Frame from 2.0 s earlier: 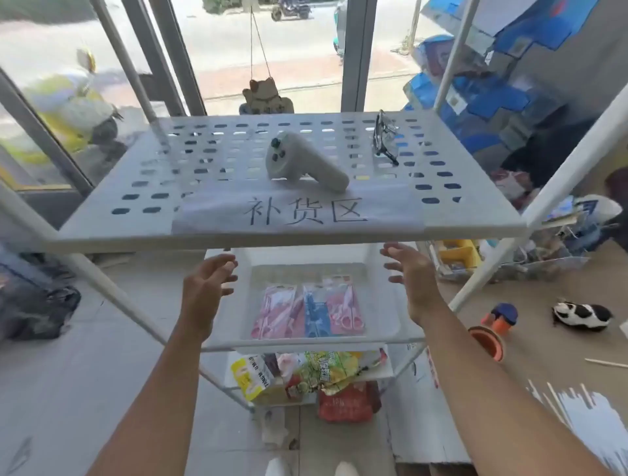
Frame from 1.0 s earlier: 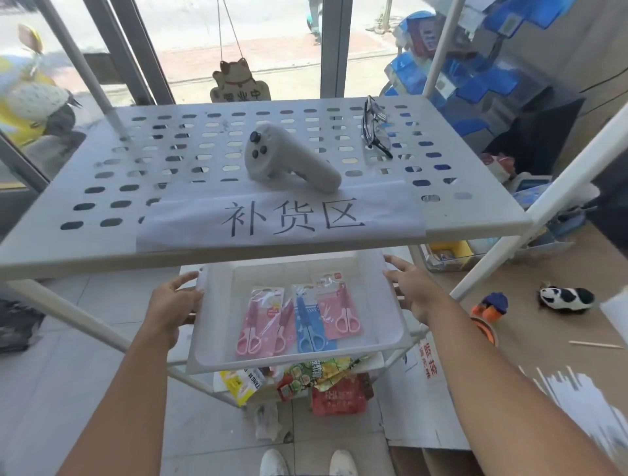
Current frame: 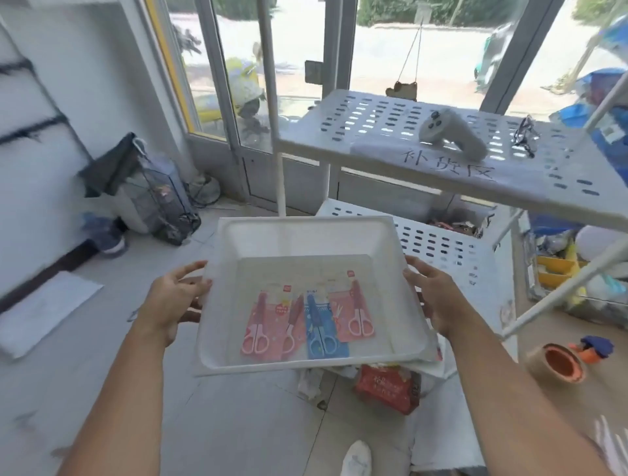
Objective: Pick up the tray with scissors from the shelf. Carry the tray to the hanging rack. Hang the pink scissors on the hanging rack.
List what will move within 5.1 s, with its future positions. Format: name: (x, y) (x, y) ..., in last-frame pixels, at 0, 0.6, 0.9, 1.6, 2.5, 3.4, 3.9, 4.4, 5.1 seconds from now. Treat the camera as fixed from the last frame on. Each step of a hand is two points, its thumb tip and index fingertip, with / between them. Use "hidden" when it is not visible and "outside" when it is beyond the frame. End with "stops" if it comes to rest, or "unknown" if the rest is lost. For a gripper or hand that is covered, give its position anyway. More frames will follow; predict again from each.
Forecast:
white plastic tray: (312, 294) (21, 444) outside outside hidden hidden outside outside outside
left hand: (211, 280)/(209, 263) outside outside unknown
right hand: (406, 270)/(398, 258) (153, 332)/(146, 311) outside outside unknown

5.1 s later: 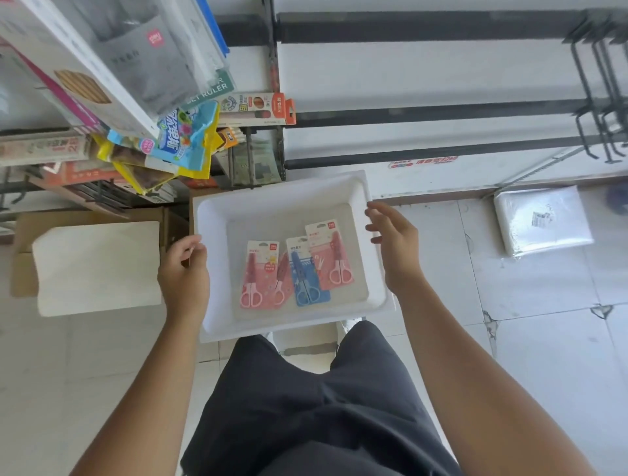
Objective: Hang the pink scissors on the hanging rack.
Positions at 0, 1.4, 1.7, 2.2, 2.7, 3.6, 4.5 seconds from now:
pink scissors pack with yellow star: (259, 275) (259, 275) (268, 265) (269, 261) (280, 260) (280, 255) (280, 109)
pink scissors pack with plain white top: (330, 254) (330, 254) (330, 266) (327, 234) (338, 229) (338, 235) (339, 118)
left hand: (201, 248)/(203, 236) (271, 262)/(252, 246) (272, 258)/(264, 242) (278, 252)/(262, 242) (287, 247)/(273, 243) (281, 255)/(271, 244) (323, 144)/(317, 92)
right hand: (374, 216)/(367, 206) (322, 265)/(342, 233) (323, 262)/(346, 234) (331, 220)/(331, 215) (338, 215)/(335, 209) (343, 222)/(341, 218) (497, 63)/(487, 58)

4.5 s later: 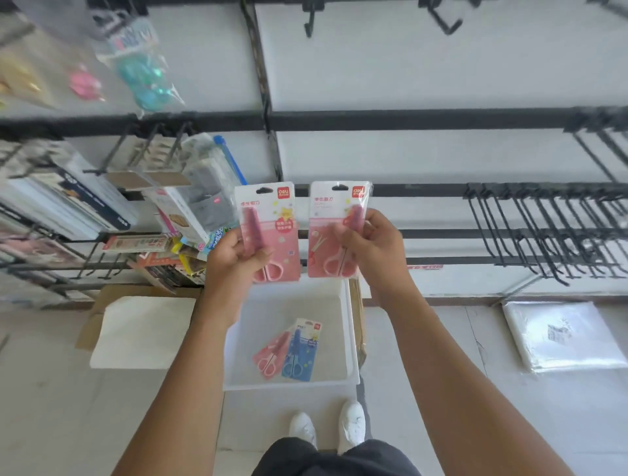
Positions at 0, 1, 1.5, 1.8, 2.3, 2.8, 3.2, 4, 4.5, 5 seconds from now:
pink scissors pack with yellow star: (268, 233) outside outside outside outside outside outside stops
pink scissors pack with plain white top: (337, 230) outside outside outside outside outside outside outside outside outside
left hand: (271, 252)/(268, 233) outside outside outside outside outside outside outside outside (263, 110)/(247, 81)
right hand: (338, 226)/(341, 222) outside outside outside outside unknown

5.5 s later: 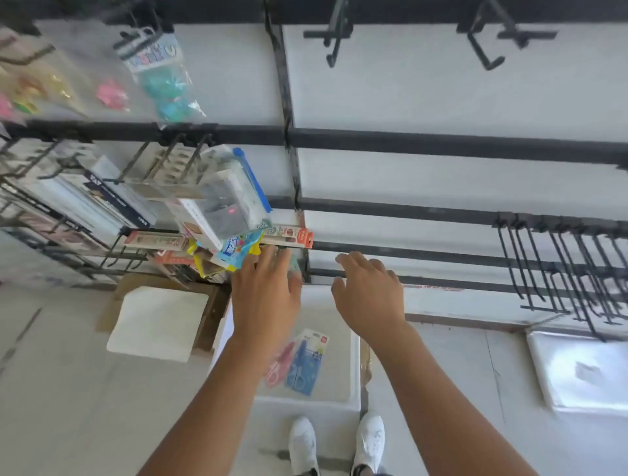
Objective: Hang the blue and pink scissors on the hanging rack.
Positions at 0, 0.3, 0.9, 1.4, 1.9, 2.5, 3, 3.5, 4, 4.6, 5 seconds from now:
pink scissors pack with yellow star: (282, 361) (282, 361) (282, 361) (282, 361) (293, 350) (278, 335) (288, 315) (279, 286) (514, 226) hidden hidden
blue scissors pack: (307, 362) (307, 362) (307, 362) (309, 355) (326, 341) (322, 316) (352, 288) (382, 266) outside hidden hidden
left hand: (291, 272)/(283, 256) (289, 307)/(280, 293) (296, 346)/(289, 330) (294, 364)/(290, 342) (299, 370)/(291, 336) (290, 332)/(283, 323) (288, 319)/(287, 294) (291, 277)/(276, 235) (489, 222)/(460, 150) unknown
right hand: (342, 276)/(339, 257) (332, 317)/(329, 301) (311, 338)/(311, 334) (295, 362)/(324, 359) (320, 350)/(334, 335) (315, 323)/(324, 311) (360, 285)/(353, 278) (398, 260)/(391, 257) outside unknown

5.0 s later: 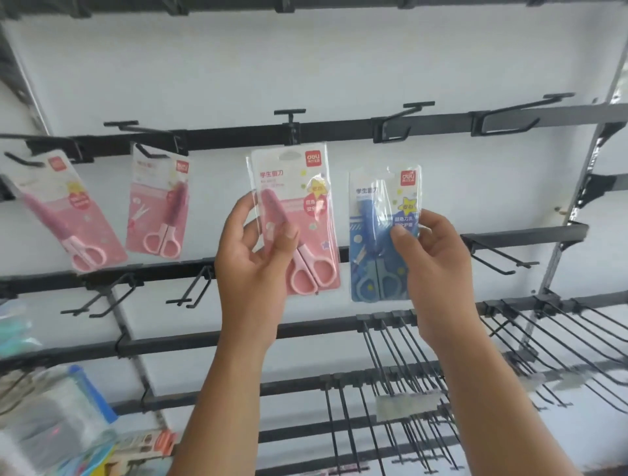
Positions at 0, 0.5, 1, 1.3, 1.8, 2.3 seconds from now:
pink scissors pack with yellow star: (294, 220) (299, 190) (303, 193) (310, 191) stops
blue scissors pack: (384, 234) (381, 210) (406, 180) (410, 185) (412, 180) (404, 184)
left hand: (294, 227)/(263, 192) (294, 188)/(264, 150) (291, 197)/(273, 170) (300, 198)/(291, 176) (307, 207)/(301, 187) (305, 218)/(296, 197)
right hand: (399, 226)/(398, 215) (395, 202)/(411, 168) (424, 170)/(437, 138) (430, 171)/(439, 137) (433, 163)/(437, 128) (427, 188)/(435, 153)

